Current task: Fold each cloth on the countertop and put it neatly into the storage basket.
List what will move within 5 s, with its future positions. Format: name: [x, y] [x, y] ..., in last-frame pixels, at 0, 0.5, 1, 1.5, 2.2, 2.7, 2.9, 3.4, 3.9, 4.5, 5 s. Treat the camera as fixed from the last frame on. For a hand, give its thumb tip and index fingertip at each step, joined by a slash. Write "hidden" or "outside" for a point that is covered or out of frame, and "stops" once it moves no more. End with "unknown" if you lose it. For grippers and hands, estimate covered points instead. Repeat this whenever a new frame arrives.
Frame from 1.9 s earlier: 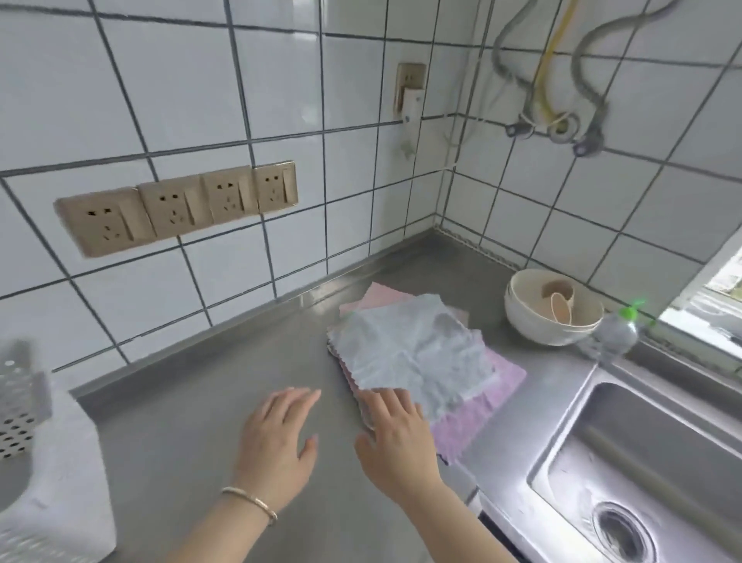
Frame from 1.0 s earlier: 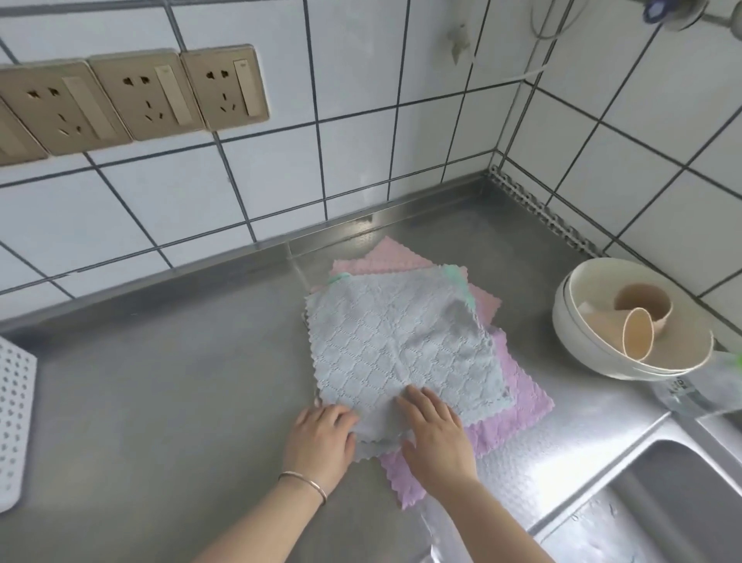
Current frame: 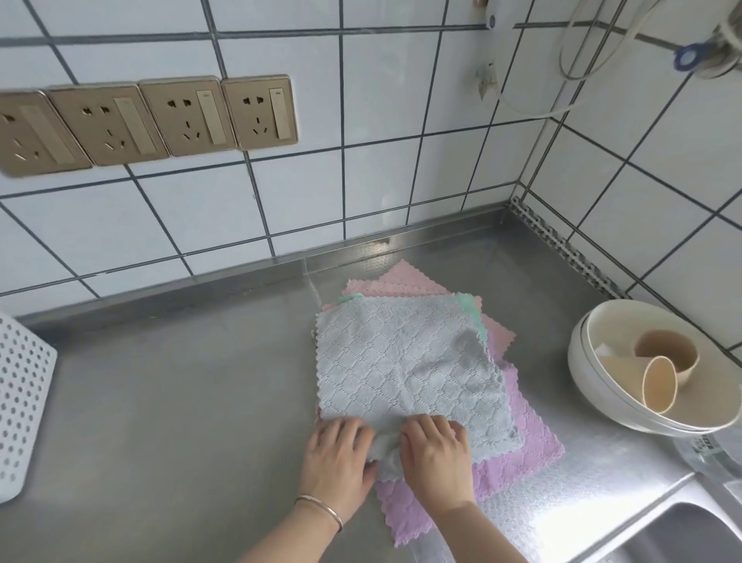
grey and purple two-sided cloth: [408, 369] [406, 352] [246, 403] [91, 403] [163, 463] [173, 498] [175, 497] [204, 492] [188, 491] stops
left hand: [372, 481]/[370, 451] [347, 410]/[346, 393] [79, 377]/[60, 381] outside outside outside [58, 480]/[64, 476] [83, 439]/[97, 445] [130, 446]/[129, 433] [101, 543]/[80, 518] outside
right hand: [409, 438]/[407, 443] [458, 424]/[443, 412] [355, 341]/[381, 356] [210, 321]/[221, 331] [280, 495]/[262, 500] [302, 528]/[269, 534] [270, 419]/[265, 412] [278, 379]/[291, 393] [228, 422]/[230, 401] [258, 506]/[286, 461] outside

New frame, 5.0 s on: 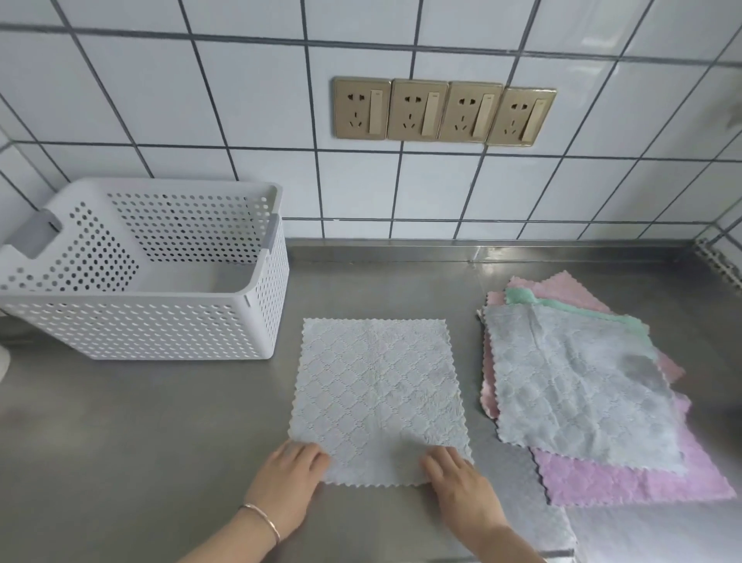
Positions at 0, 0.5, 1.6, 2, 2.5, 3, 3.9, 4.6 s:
grey and purple two-sided cloth: [378, 398] [376, 397] [379, 447] [381, 432] stops
left hand: [303, 484]/[321, 474] [290, 480]/[306, 460] [295, 432]/[292, 445] [301, 402]/[305, 411] [297, 397]/[296, 408] [298, 394]/[296, 402] [311, 430]/[312, 408] [362, 447]/[352, 407]
right hand: [445, 488]/[428, 473] [460, 502]/[443, 480] [464, 437]/[478, 446] [449, 395]/[460, 408] [442, 387]/[455, 399] [443, 383]/[452, 394] [465, 430]/[470, 425] [403, 451]/[422, 422]

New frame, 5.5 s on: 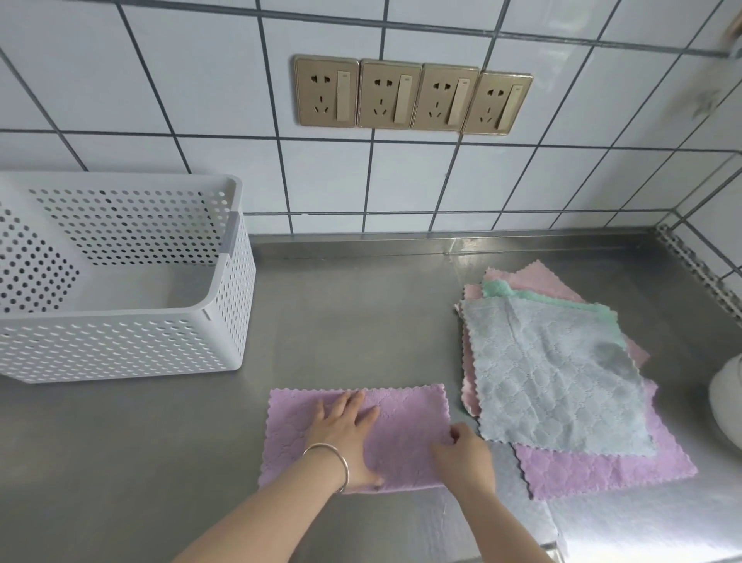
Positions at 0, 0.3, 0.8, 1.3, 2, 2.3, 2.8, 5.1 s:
grey and purple two-sided cloth: [373, 436] [330, 440] [318, 438] [311, 438] [318, 435] [318, 435] [317, 441] [135, 312]
left hand: [384, 466]/[376, 400] [382, 387]/[370, 420] [290, 416]/[282, 432] [274, 411]/[269, 400] [318, 458]/[306, 410] [318, 456]/[307, 409] [274, 434]/[253, 427] [79, 288]/[80, 291]
right hand: [443, 442]/[443, 443] [383, 441]/[379, 430] [348, 520]/[334, 432] [347, 504]/[324, 438] [326, 433]/[343, 403] [325, 422]/[346, 385] [366, 429]/[377, 413] [164, 303]/[147, 299]

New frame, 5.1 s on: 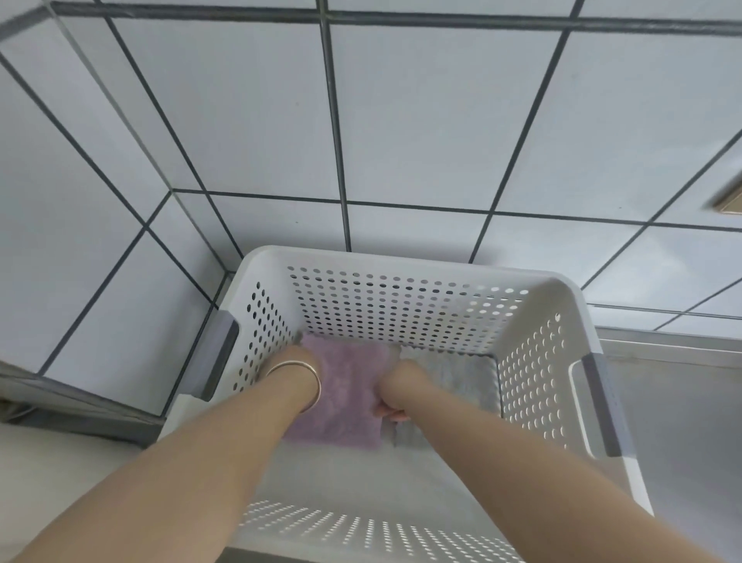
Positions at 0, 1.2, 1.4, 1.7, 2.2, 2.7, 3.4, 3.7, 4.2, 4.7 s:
left hand: [299, 366]/[293, 362] outside outside outside outside outside outside outside outside outside
right hand: [393, 402]/[379, 400] outside outside outside outside outside outside outside outside outside

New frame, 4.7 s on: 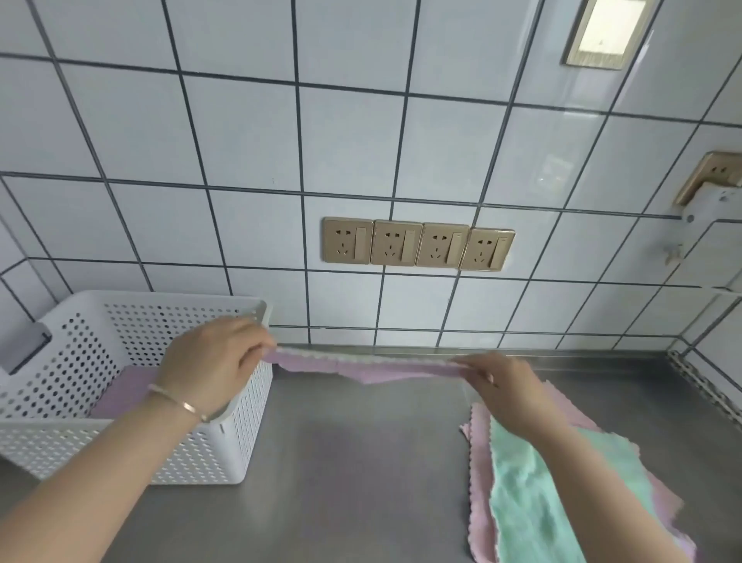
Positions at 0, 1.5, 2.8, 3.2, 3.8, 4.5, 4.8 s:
grey and purple two-sided cloth: [365, 366] [345, 533] [343, 529] [343, 529] [343, 526] [345, 509] [346, 543]
left hand: [264, 344]/[268, 355] [279, 464]/[274, 462] [323, 555]/[320, 518] [283, 555]/[266, 527] outside outside outside
right hand: [463, 365]/[445, 354] [431, 475]/[423, 476] [343, 557]/[348, 524] outside/[432, 550] outside outside outside

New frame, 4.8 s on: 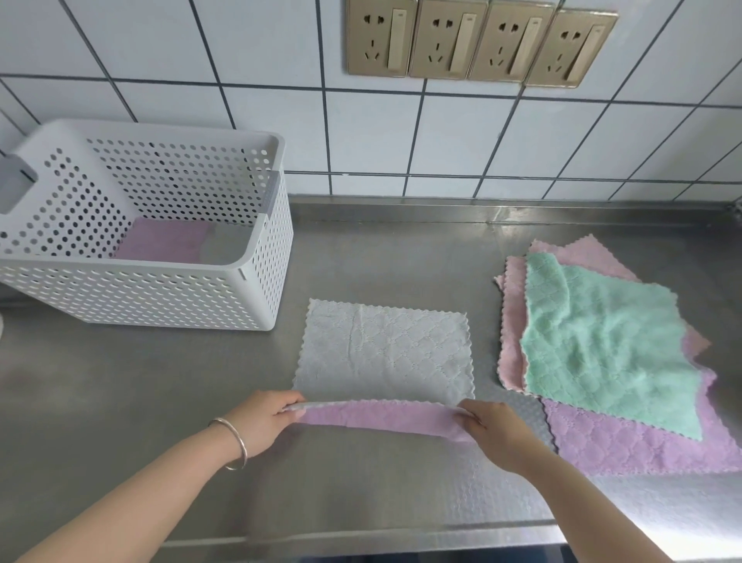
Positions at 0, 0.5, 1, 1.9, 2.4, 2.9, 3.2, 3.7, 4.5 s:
grey and purple two-sided cloth: [385, 371] [382, 438] [381, 417] [382, 414] [379, 415] [379, 415] [379, 415] [379, 415] [388, 411]
left hand: [301, 407]/[296, 422] [302, 434]/[303, 442] [299, 377]/[299, 378] [299, 368]/[296, 378] [304, 419]/[300, 387] [360, 426]/[352, 392] [339, 417]/[329, 389] [387, 436]/[366, 400] [415, 454]/[395, 373]
right hand: [460, 414]/[475, 431] [455, 440]/[472, 460] [463, 388]/[469, 398] [460, 378]/[466, 388] [475, 410]/[480, 385] [388, 424]/[394, 394] [430, 430]/[446, 400] [466, 418]/[483, 398] [457, 415]/[456, 393]

